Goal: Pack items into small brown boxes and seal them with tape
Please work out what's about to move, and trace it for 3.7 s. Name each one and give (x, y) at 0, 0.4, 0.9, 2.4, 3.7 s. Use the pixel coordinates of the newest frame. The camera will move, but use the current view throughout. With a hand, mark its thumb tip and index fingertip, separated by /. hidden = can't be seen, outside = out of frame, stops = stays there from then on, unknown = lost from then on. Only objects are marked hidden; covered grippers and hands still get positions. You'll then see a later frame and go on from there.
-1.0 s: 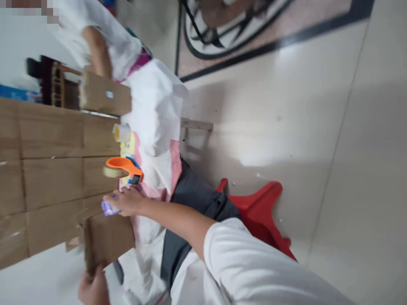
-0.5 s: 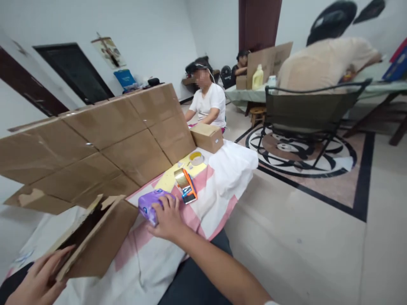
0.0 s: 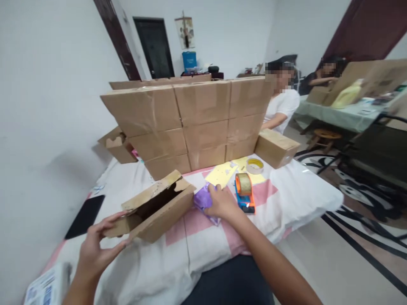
small brown cardboard box: (156, 210) (160, 204) (158, 196) (166, 194) (172, 202)
purple tissue pack: (205, 201) (215, 174) (162, 154) (164, 185) (170, 198)
left hand: (127, 233)/(119, 221) (141, 209)/(146, 204) (141, 207)/(139, 194) (140, 188)/(139, 191) (146, 191)/(144, 193)
right hand: (206, 210)/(208, 189) (214, 176)/(227, 157) (161, 173)/(187, 131) (173, 205)/(161, 171) (178, 202)/(172, 200)

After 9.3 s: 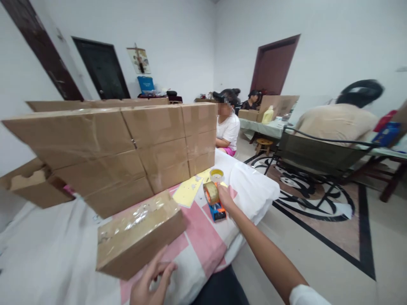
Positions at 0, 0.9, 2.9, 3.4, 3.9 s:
small brown cardboard box: (140, 235) (142, 227) (169, 226) (235, 164) (221, 152)
right hand: (216, 179)/(214, 190) (139, 208)/(148, 211) (208, 246)/(214, 204) (236, 170)/(247, 161) (203, 156)/(209, 146)

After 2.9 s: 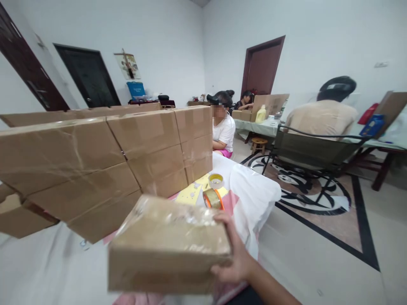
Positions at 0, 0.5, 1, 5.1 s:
small brown cardboard box: (169, 247) (234, 168) (221, 157) (223, 160)
small brown cardboard box with printed flap: (22, 213) (22, 213) (22, 213) outside
pink, white and teal tissue pack: (46, 214) (46, 214) (46, 214) outside
right hand: (214, 270)/(216, 218) (236, 174)/(246, 163) (200, 163)/(205, 151) outside/(44, 250)

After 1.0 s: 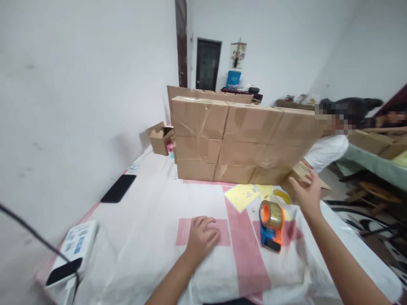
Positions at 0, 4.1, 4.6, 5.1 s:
small brown cardboard box with printed flap: (160, 139) (177, 258) (160, 250) (158, 252)
pink, white and teal tissue pack: (170, 148) (175, 207) (167, 234) (175, 237)
left hand: (217, 230)/(219, 232) (164, 253)/(167, 230) (160, 238)/(157, 233) (160, 244)/(157, 239)
right hand: (283, 174)/(294, 166) (184, 231)/(202, 174) (190, 241)/(172, 217) unknown

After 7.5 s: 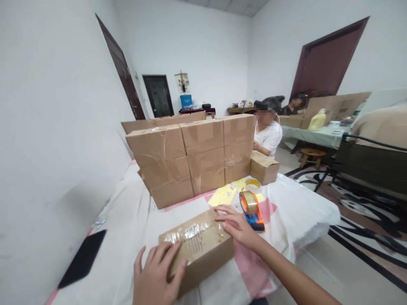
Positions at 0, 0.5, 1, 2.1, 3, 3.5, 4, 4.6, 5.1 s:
small brown cardboard box with printed flap: (197, 249) (196, 249) (196, 248) (196, 260) stops
orange and blue tape dispenser: (251, 209) (250, 215) (253, 229) (265, 250) (276, 281) (263, 243) (255, 221) (261, 232) (261, 232)
strip of clear tape: hidden hidden hidden hidden hidden outside outside outside (218, 291)
left hand: (180, 261)/(181, 243) (186, 258)/(188, 242) (189, 257)/(190, 239) (281, 293)/outside outside outside outside outside/(221, 287) outside/(199, 278)
right hand: (225, 221)/(219, 219) (247, 207)/(246, 205) (254, 218)/(250, 216) (286, 233)/(269, 240) (275, 274)/(275, 278) unknown

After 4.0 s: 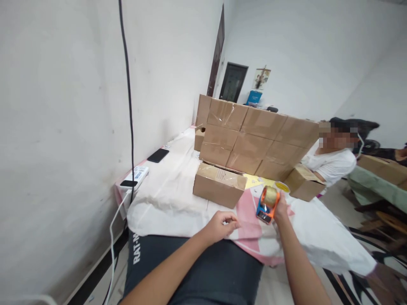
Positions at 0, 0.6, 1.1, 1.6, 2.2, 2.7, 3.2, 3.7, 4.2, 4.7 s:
white tape roll with yellow core: (282, 188) (282, 188) (282, 188) (282, 188) (282, 188) (281, 189) (286, 183) (278, 187) (270, 191) (295, 195)
strip of clear tape: (237, 225) (233, 209) (231, 194) (222, 177) hidden hidden hidden hidden hidden hidden
left hand: (243, 224)/(240, 229) (232, 213)/(230, 200) (224, 199)/(220, 188) (218, 188)/(220, 166) (216, 188)/(223, 179) (217, 186)/(223, 178) (222, 188)/(225, 179) (282, 186)/(272, 191) (274, 185)/(269, 187) (248, 175)/(244, 176)
right hand: (281, 188)/(271, 192) (236, 208)/(234, 213) (240, 194)/(240, 200) (223, 168)/(225, 172) (251, 170)/(252, 172) (288, 199)/(285, 192) (289, 184)/(292, 188) (311, 189)/(286, 187) (295, 188)/(274, 191) (297, 195)/(303, 200)

